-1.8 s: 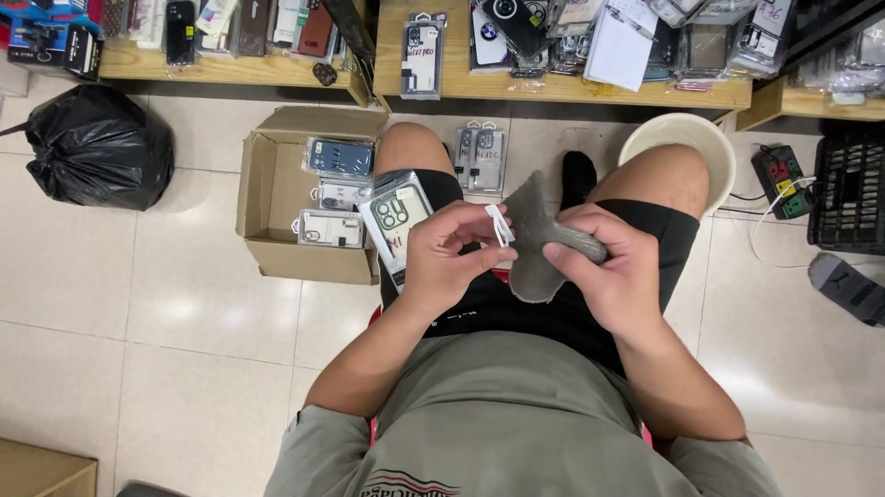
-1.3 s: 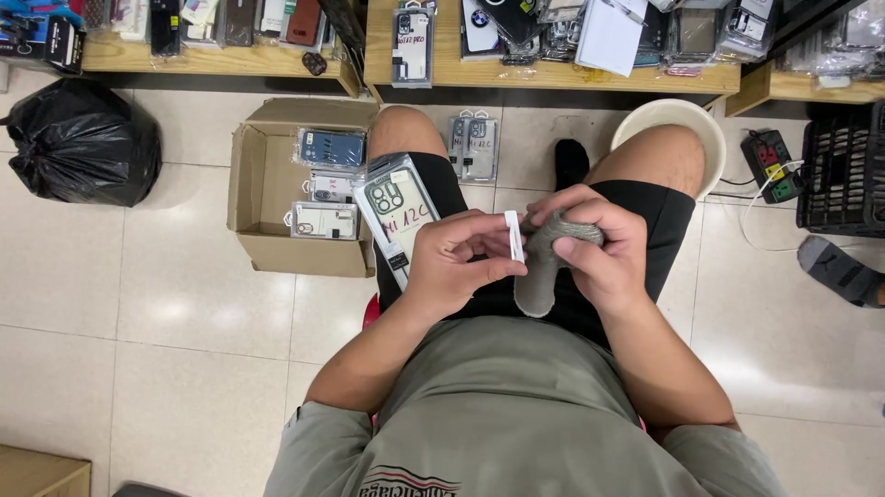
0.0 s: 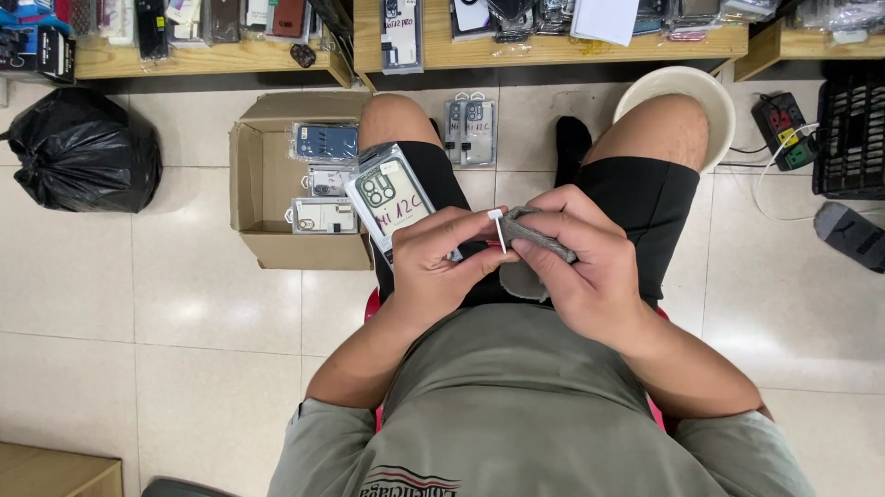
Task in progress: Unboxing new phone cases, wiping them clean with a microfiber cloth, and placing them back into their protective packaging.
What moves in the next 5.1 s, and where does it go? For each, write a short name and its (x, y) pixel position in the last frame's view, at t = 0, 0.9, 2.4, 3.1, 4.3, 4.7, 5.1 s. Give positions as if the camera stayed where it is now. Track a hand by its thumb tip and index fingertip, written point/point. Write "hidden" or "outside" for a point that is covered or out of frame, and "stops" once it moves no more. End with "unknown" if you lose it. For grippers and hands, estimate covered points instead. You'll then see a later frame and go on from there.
white plastic hanging hook: (499, 229) (505, 235) (499, 243) (500, 245) (491, 234) (509, 239) (518, 239)
grey microfiber cloth: (531, 248) (544, 240) (540, 256) (541, 255) (537, 251) (544, 240) (550, 236)
left hand: (514, 250)/(503, 210) (515, 257)/(502, 213) (510, 263)/(502, 228) (511, 263)/(500, 226) (506, 258)/(491, 218) (519, 262)/(510, 224) (526, 262)/(517, 222)
right hand: (521, 232)/(511, 234) (515, 230)/(522, 224) (517, 238)/(520, 239) (513, 232)/(512, 239) (514, 229)/(512, 234) (517, 221)/(518, 223) (527, 215)/(529, 215)

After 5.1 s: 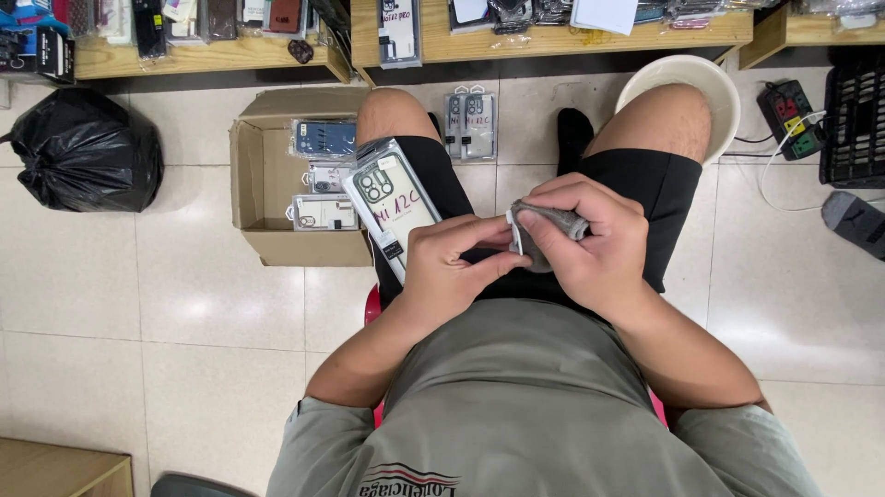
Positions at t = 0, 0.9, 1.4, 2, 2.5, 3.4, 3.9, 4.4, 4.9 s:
white plastic hanging hook: (516, 232) (500, 236) (509, 219) (505, 224) (498, 225) (482, 210) (513, 232) (499, 220) (497, 222)
grey microfiber cloth: (548, 229) (562, 239) (562, 231) (541, 244) (536, 241) (539, 233) (540, 229) (536, 263) (537, 247)
left hand: (524, 255)/(514, 215) (508, 253)/(506, 215) (517, 247)/(501, 194) (512, 252)/(496, 205) (509, 248)/(494, 204) (489, 233)/(470, 191) (522, 249)/(508, 210) (508, 261)/(499, 212) (504, 256)/(493, 207)
right hand: (524, 208)/(526, 208) (534, 223)/(532, 215) (548, 215)/(546, 203) (525, 218)/(514, 216) (518, 220)/(509, 218) (528, 216)/(522, 212) (520, 208)/(520, 200) (521, 245)/(510, 248) (523, 226)/(509, 228)

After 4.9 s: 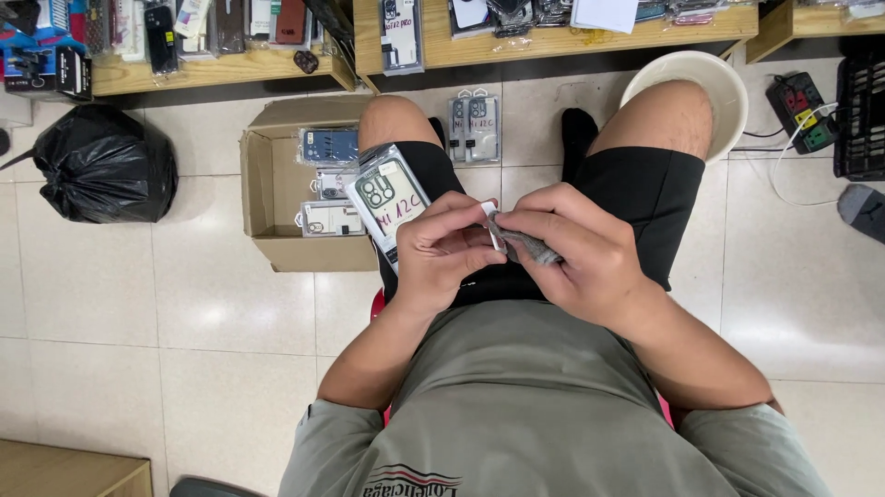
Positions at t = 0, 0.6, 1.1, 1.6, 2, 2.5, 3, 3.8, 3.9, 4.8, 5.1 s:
white plastic hanging hook: (492, 224) (500, 223) (497, 224) (490, 220) (498, 224) (505, 220) (464, 196) (481, 223) (483, 224) (485, 206) (491, 211)
grey microfiber cloth: (528, 247) (534, 247) (534, 250) (532, 251) (532, 241) (532, 227) (521, 248) (527, 242) (529, 242) (521, 245) (523, 239)
left hand: (501, 257)/(488, 209) (509, 247)/(491, 204) (506, 246)/(488, 205) (506, 247)/(482, 201) (513, 250)/(490, 203) (516, 245)/(497, 201) (473, 219)/(450, 174) (498, 243)/(460, 212) (501, 246)/(462, 216) (502, 240)/(484, 197) (501, 241)/(483, 202)
right hand: (515, 226)/(501, 229) (513, 226)/(507, 219) (515, 233)/(507, 236) (516, 234)/(516, 238) (509, 216)/(510, 213) (516, 204)/(517, 199) (504, 224)/(501, 221) (514, 215)/(519, 209) (518, 213)/(521, 208) (503, 221)/(496, 217) (505, 215)/(499, 208)

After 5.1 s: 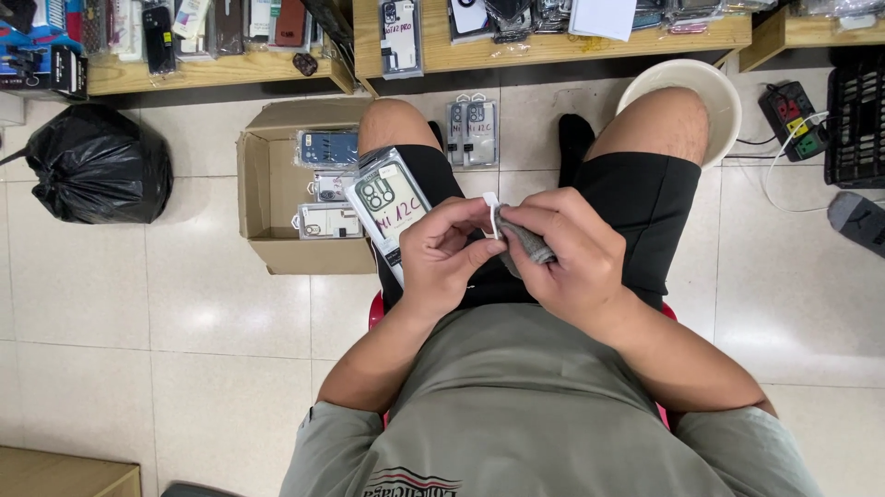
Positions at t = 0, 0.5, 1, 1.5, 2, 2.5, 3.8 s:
white plastic hanging hook: (492, 214) (494, 215) (492, 219) (491, 208) (478, 197) (511, 215) (482, 192)
grey microfiber cloth: (526, 242) (525, 237) (525, 266) (541, 245) (514, 247) (537, 216) (520, 228)
left hand: (502, 244)/(485, 205) (504, 242)/(489, 203) (493, 251)/(488, 210) (499, 239)/(486, 197) (494, 226)/(474, 188) (520, 238)/(503, 204) (505, 220)/(481, 177)
right hand: (508, 217)/(502, 211) (509, 215)/(502, 208) (512, 250)/(499, 255) (524, 226)/(522, 219) (498, 221)/(493, 217) (517, 190)/(515, 179) (508, 215)/(501, 203)

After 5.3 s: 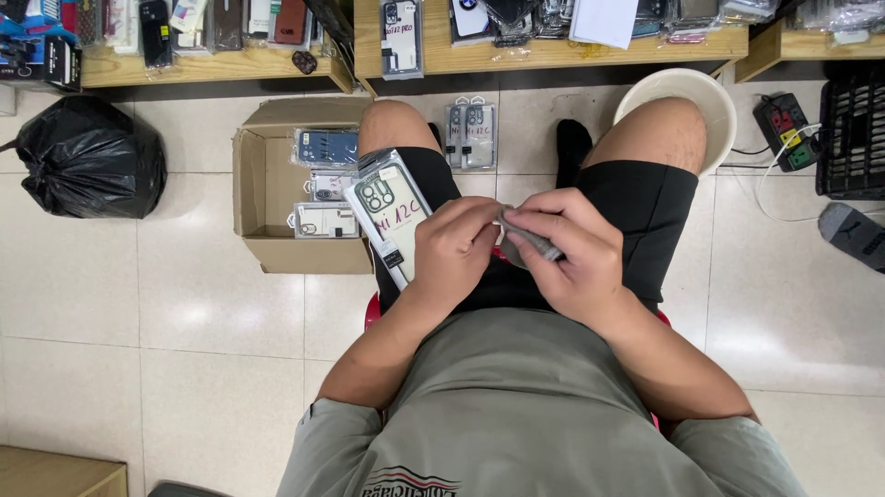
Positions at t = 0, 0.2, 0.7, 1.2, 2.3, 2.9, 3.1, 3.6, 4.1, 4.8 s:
white plastic hanging hook: (499, 229) (503, 223) (511, 208) (485, 226) (466, 193) (456, 166) (453, 164) (432, 174) (484, 192) (518, 184)
grey microfiber cloth: (530, 242) (516, 245) (513, 247) (521, 237) (667, 35) outside outside outside outside hidden
stack of bagged Mi 12C phone cases: (393, 215) (393, 215) (393, 215) (393, 215) (393, 215) (393, 215) (393, 215) (393, 215) (393, 215) (439, 238)
left hand: (492, 212)/(510, 213) (495, 214)/(509, 215) (489, 210)/(502, 209) (479, 208)/(495, 208) (452, 192)/(465, 186) (451, 167)/(455, 161) (450, 163)/(452, 159) (442, 177)/(440, 172) (420, 203)/(399, 180) (407, 195)/(404, 180)
right hand: (513, 224)/(507, 215) (510, 229)/(496, 225) (503, 233)/(487, 230) (513, 220)/(498, 210) outside/(707, 9) outside outside (563, 52)/(555, 45) (493, 200)/(486, 188) (507, 198)/(517, 185)

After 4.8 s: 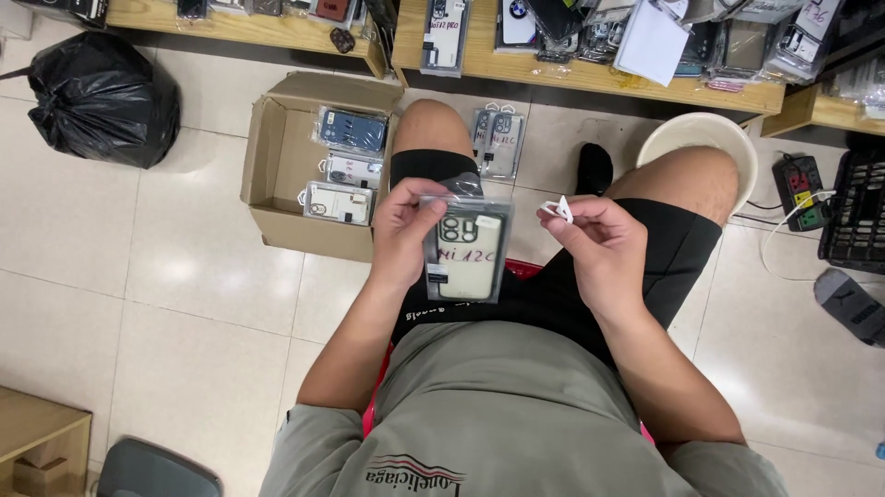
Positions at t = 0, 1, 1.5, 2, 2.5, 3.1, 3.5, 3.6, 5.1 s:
white plastic hanging hook: (559, 210) (575, 231) (579, 229) (575, 230) (573, 230) (565, 232) (579, 225) (575, 225) (552, 281)
stack of bagged Mi 12C phone cases: (466, 248) (509, 272) (510, 274) (511, 274) (508, 275) (510, 275) (524, 265) (525, 265) (524, 318)
left hand: (443, 201)/(441, 185) (497, 213)/(496, 178) (505, 220)/(492, 199) (508, 221)/(506, 222) (499, 222)/(491, 228) (522, 155)/(522, 150) (547, 127)/(541, 106) (531, 122)/(527, 110) (521, 255)/(556, 262)
right hand: (545, 222)/(557, 211) (558, 244)/(574, 237) (560, 241)/(576, 235) (558, 242)/(573, 236) (554, 243)/(570, 236) (549, 243)/(563, 240) (563, 235)/(576, 233) (562, 235)/(575, 234) (579, 266)/(565, 262)

